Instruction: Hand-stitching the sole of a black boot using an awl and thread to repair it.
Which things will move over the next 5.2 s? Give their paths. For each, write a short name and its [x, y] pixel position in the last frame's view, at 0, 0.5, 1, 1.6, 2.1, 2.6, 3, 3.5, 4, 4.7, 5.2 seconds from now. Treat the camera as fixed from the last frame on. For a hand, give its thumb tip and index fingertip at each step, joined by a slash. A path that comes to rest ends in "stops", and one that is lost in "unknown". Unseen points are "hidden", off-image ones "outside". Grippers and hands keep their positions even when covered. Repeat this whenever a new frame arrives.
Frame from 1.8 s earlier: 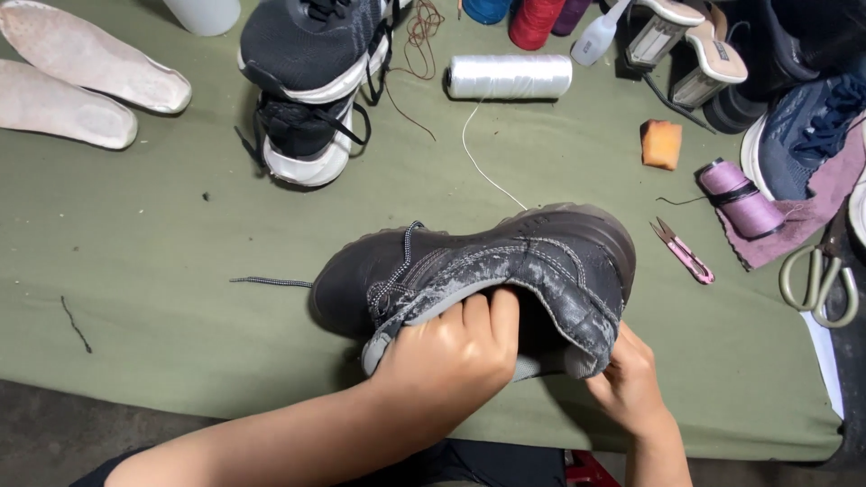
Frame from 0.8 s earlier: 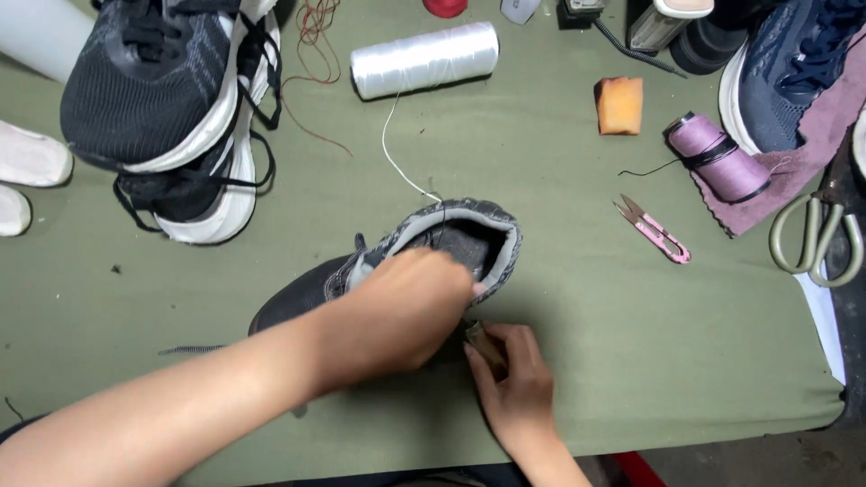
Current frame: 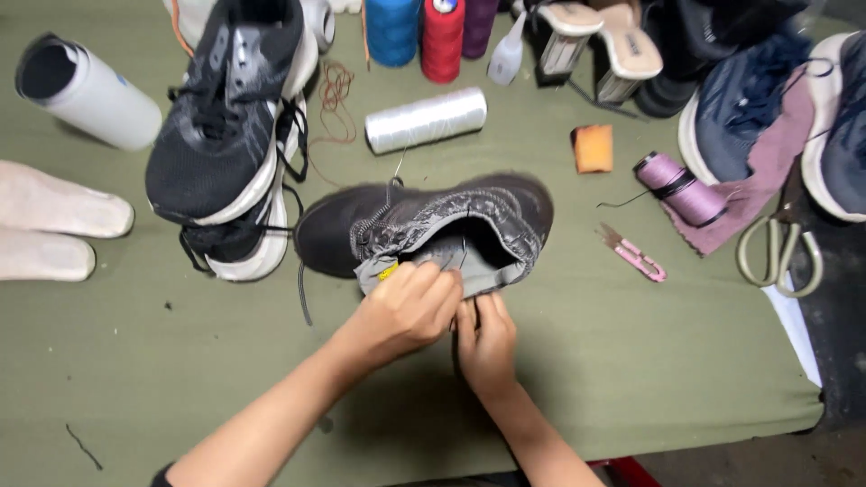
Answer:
black leather boot: [426, 237] [424, 237] [424, 237] [429, 230] [426, 205] [419, 202] stops
wooden-handled awl: [471, 314] [475, 308] [473, 316] [470, 309] [466, 284] [464, 271] [466, 274] [472, 274] [472, 279] stops
left hand: [451, 287]/[440, 297] [459, 291]/[449, 290] [468, 262]/[455, 289] [473, 246]/[450, 282] [471, 207]/[454, 241] [453, 208]/[454, 226] [460, 210]/[457, 225] [463, 211]/[454, 226] [469, 212]/[452, 225] [468, 210]/[451, 223] [471, 217]/[454, 223]
right hand: [459, 300]/[459, 313] [463, 302]/[473, 299] [467, 308]/[473, 310] [478, 296]/[477, 316] [478, 270]/[470, 264] [471, 271]/[464, 263] [474, 276]/[465, 270] [478, 282]/[477, 268] [477, 286]/[470, 273] [472, 290]/[477, 273] [471, 294]/[476, 277]

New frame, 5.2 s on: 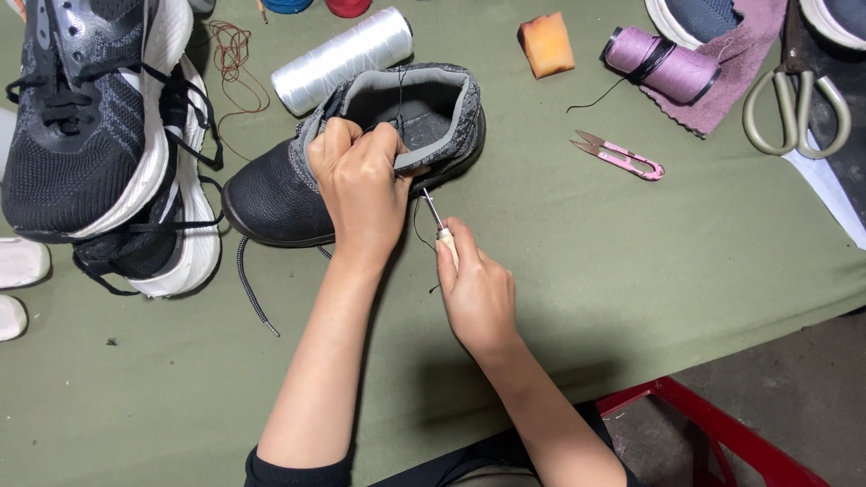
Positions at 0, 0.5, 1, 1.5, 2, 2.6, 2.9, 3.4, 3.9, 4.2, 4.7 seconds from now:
black leather boot: [355, 157] [355, 155] [351, 135] [352, 139] [356, 136] [352, 139] stops
wooden-handled awl: [445, 239] [450, 238] [513, 247] [554, 219] [554, 219] [554, 219] [554, 219] [554, 219] [554, 219] [554, 219] [509, 206]
black stitching thread: [419, 238] [419, 238] [419, 238] [419, 238] [415, 211] [412, 211] [413, 210] [415, 213] [424, 211] [427, 211] [425, 226]
left hand: [417, 155]/[393, 164] [418, 153]/[394, 164] [391, 148]/[380, 140] [389, 143]/[375, 101] [384, 149]/[334, 98] [381, 151]/[331, 101] [381, 150]/[332, 102] [380, 152]/[334, 103] [409, 216]/[404, 215] [418, 198]/[412, 191] [422, 199]/[421, 196]
right hand: [441, 246]/[444, 226] [446, 244]/[443, 226] [519, 253]/[505, 241] [486, 205]/[488, 191] [429, 163]/[431, 169] [425, 166]/[427, 172] [434, 173]/[435, 176] [435, 171]/[435, 179] [441, 171]/[443, 172] [441, 169]/[444, 167] [498, 208]/[495, 187]

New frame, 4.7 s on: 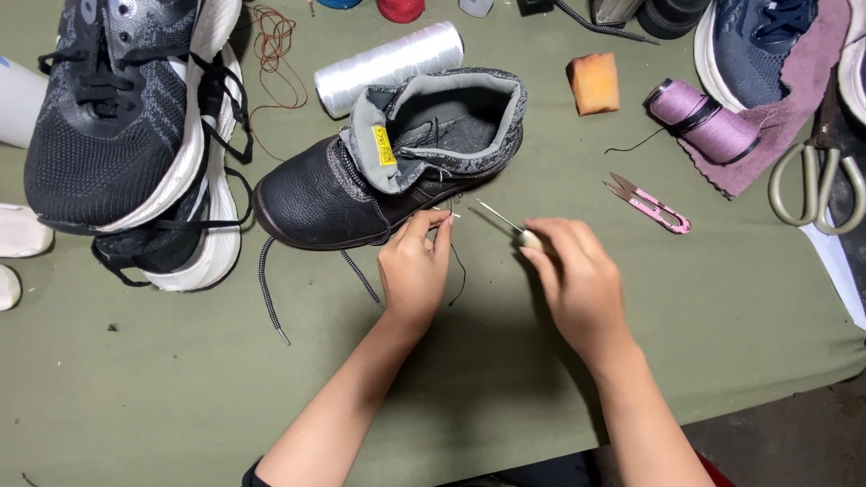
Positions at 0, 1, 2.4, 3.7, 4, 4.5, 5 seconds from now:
wooden-handled awl: [532, 241] [520, 221] [510, 228] [483, 251] stops
right hand: [526, 247]/[526, 226] [516, 220]/[516, 212] [500, 237]/[499, 223] [486, 256]/[490, 251] stops

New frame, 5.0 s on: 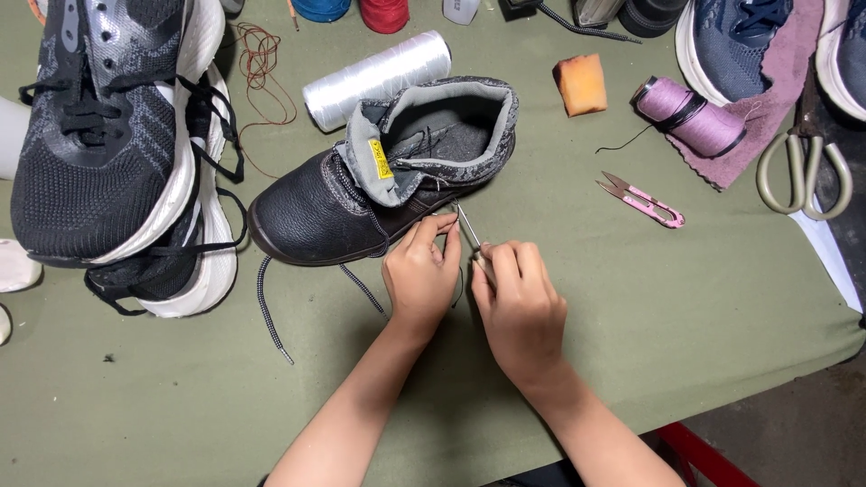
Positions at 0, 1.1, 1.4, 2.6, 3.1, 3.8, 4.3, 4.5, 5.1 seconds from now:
black leather boot: [384, 172] [384, 172] [384, 172] [405, 178] [406, 177] [419, 175] [426, 175] [418, 175] [412, 176]
wooden-handled awl: [483, 258] [616, 228] [611, 238] [621, 246] [621, 259] stops
black stitching thread: [459, 276] [475, 234] [466, 239] [461, 255] [461, 259] [471, 255] stops
left hand: [451, 229]/[453, 222] [452, 228]/[453, 222] [466, 244]/[460, 234] [433, 168]/[426, 189] [453, 155]/[462, 161] [443, 169]/[424, 182] [437, 188]/[421, 201] [460, 173]/[436, 180] [467, 153]/[440, 162]
right hand: [487, 260]/[490, 261] [605, 228]/[630, 221] [585, 243]/[602, 223] [612, 249]/[619, 219] [462, 222]/[470, 206] [472, 220]/[458, 223] [483, 211]/[469, 216] stops

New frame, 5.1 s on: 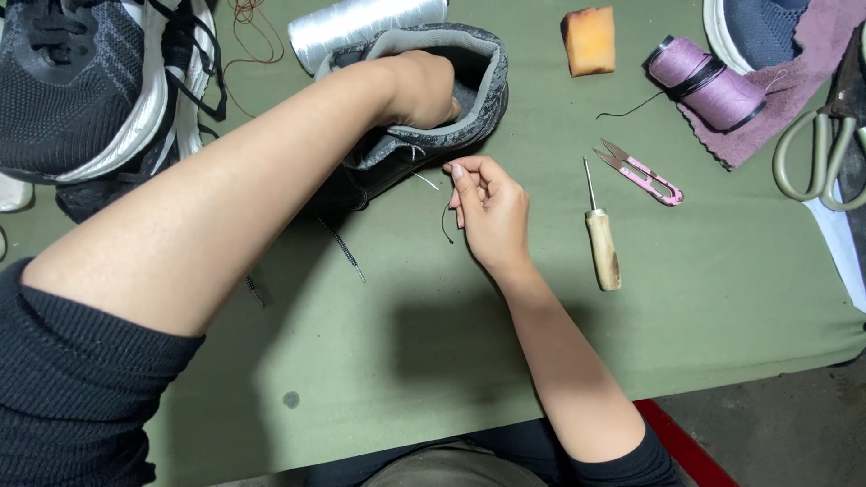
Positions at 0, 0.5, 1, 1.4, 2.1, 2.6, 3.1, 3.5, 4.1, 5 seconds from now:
black leather boot: [392, 129] [382, 129] [353, 128] [353, 128] [361, 141] [380, 166] [378, 162] [368, 140] [350, 215] [353, 256]
black stitching thread: [445, 211] [443, 208] [457, 203] [468, 200] [447, 145] [460, 192] [451, 174] [433, 118] [407, 205] [346, 237]
left hand: [454, 109]/[426, 117] [462, 106]/[437, 119] [515, 191]/[499, 152] [386, 321]/[376, 293] [406, 153]/[395, 174] [425, 206]/[421, 219] [423, 196]/[414, 217] [379, 157]/[348, 134] [302, 227]/[277, 203] [304, 266]/[321, 291]
right hand: [457, 168]/[446, 173] [457, 164]/[448, 170] [455, 175]/[443, 175] [526, 233]/[520, 214] [467, 155]/[447, 139] [472, 184]/[487, 198] [458, 164]/[476, 178] [501, 93]/[479, 80] [420, 219]/[441, 201] [378, 254]/[370, 278]

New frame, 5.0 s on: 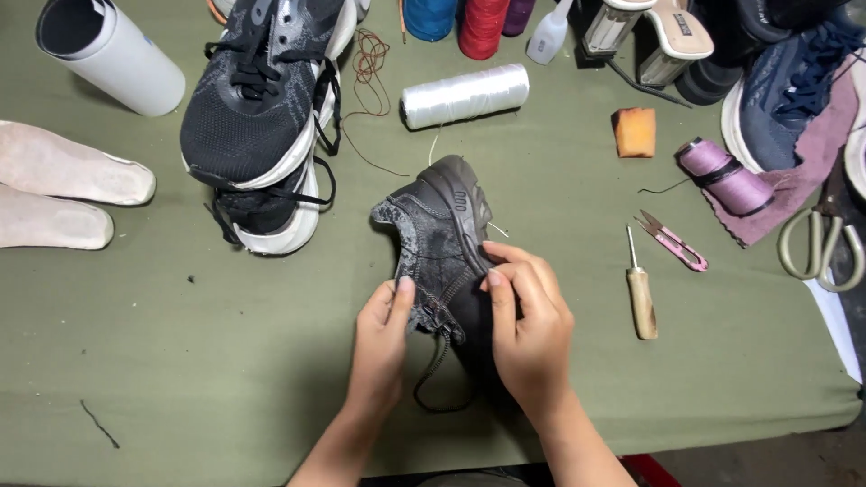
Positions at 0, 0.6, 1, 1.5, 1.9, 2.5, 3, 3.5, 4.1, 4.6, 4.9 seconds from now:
black leather boot: [453, 277] [449, 274] [456, 272] [471, 269] [475, 270] [484, 283] [483, 286] [474, 288] [472, 291] [470, 283] [466, 279]
black stitching thread: [453, 260] [441, 260] [470, 250] [495, 223] [494, 238] [512, 216] [514, 220] [512, 212] [502, 212] [491, 215] [493, 217]
left hand: [407, 282]/[417, 305] [399, 249]/[401, 235] [393, 251]/[398, 260] [446, 250]/[452, 216] [444, 252]/[450, 222] [395, 255]/[401, 238] [392, 252]/[399, 239] [403, 256]/[410, 246] [401, 257]/[408, 252] [412, 248]/[421, 245] [408, 251]/[419, 249]
right hand: [503, 273]/[487, 294] [500, 275]/[488, 297] [499, 275]/[489, 299] [524, 245]/[512, 270] [506, 256]/[501, 281] [534, 216]/[516, 246] [544, 200]/[522, 226] [537, 206]/[512, 221] [524, 205]/[505, 229] [510, 217]/[492, 242] [508, 224]/[486, 245]

